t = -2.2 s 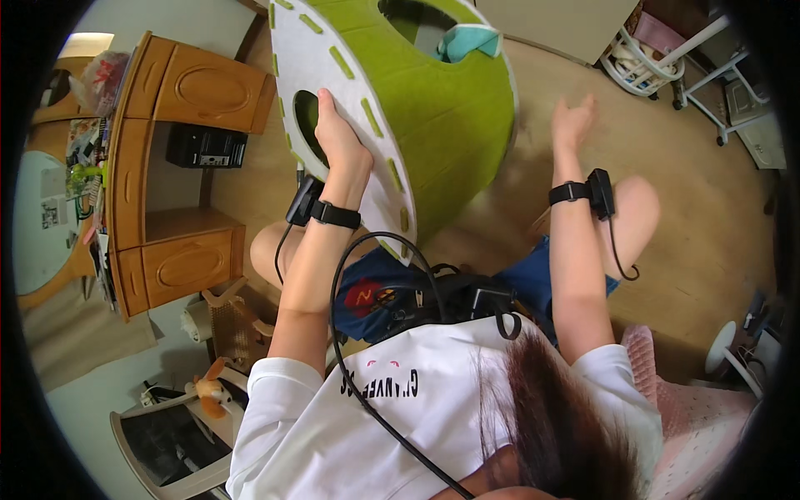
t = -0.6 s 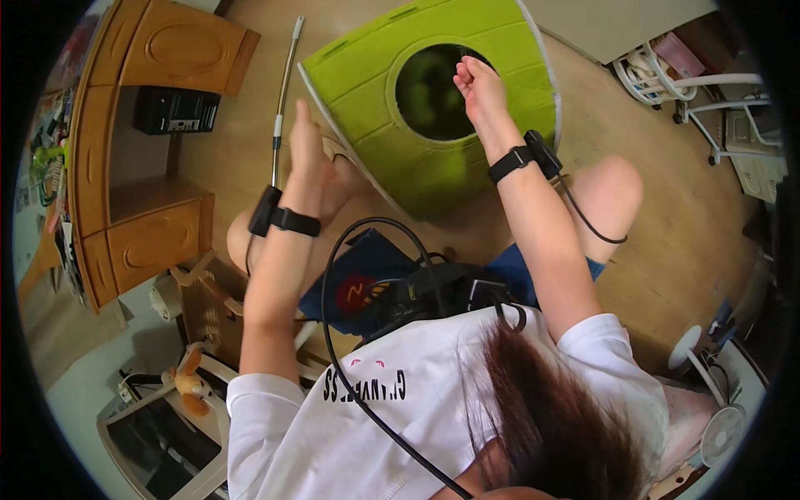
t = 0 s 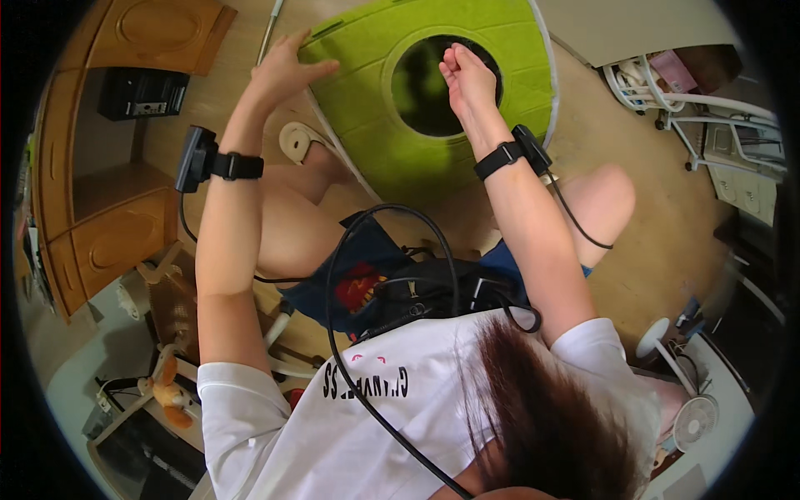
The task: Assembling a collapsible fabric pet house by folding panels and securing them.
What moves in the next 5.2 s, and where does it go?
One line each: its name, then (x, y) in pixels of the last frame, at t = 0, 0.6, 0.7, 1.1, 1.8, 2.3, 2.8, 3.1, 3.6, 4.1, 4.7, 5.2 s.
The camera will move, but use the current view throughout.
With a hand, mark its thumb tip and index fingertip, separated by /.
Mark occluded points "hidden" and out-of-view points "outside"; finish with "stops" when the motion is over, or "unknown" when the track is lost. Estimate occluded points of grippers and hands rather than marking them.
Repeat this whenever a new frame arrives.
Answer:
green fabric pet house: (431, 94) (438, 83) (439, 82) (444, 82) (432, 85) (426, 84) (429, 84) (427, 86) stops
right hand: (458, 46)/(451, 44) (487, 38)/(476, 39) (481, 49)/(473, 50) (516, 63)/(507, 63) (448, 49)/(441, 52) (432, 55)/(425, 62) (429, 43)/(423, 49) (413, 66)/(409, 73) (407, 86)/(405, 90) (410, 68)/(409, 72) (423, 100)/(423, 101) (410, 97)/(412, 97)

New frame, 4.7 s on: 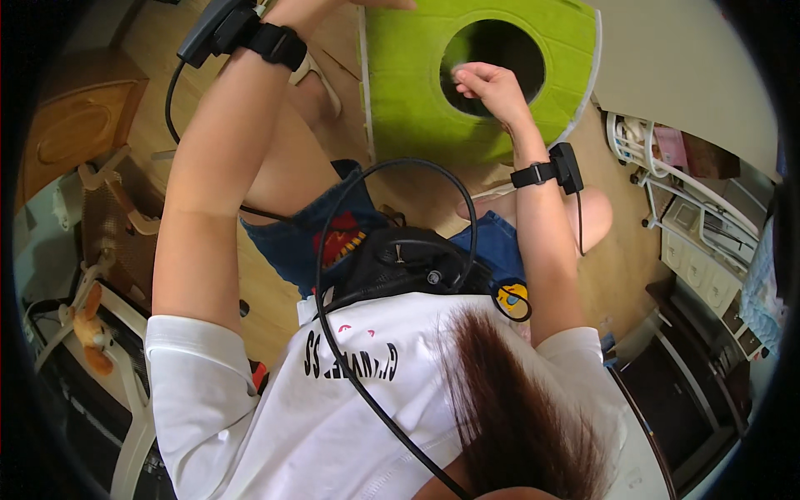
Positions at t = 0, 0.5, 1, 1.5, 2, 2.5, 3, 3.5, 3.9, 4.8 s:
left hand: (405, 8)/outside (404, 7)/outside (405, 7)/outside (414, 8)/outside (412, 5)/outside (420, 7)/outside (417, 9)/outside (422, 5)/outside (429, 8)/outside (431, 8)/outside
right hand: (454, 71)/(450, 71) (444, 63)/(442, 64) (467, 51)/(464, 52) (459, 79)/(458, 76) (460, 106)/(462, 103) (477, 102)/(475, 99) (464, 86)/(461, 86) (476, 109)/(478, 109) (480, 108)/(483, 106) (514, 127)/(510, 113)

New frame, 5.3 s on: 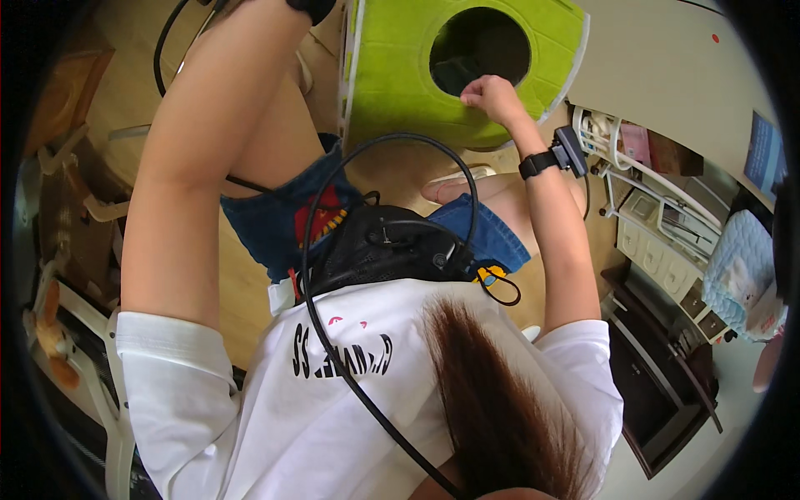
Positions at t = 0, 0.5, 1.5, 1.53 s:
right hand: (468, 92)/(471, 88) (499, 89)/(499, 92) (514, 72)/(517, 73) (513, 76)/(517, 77)

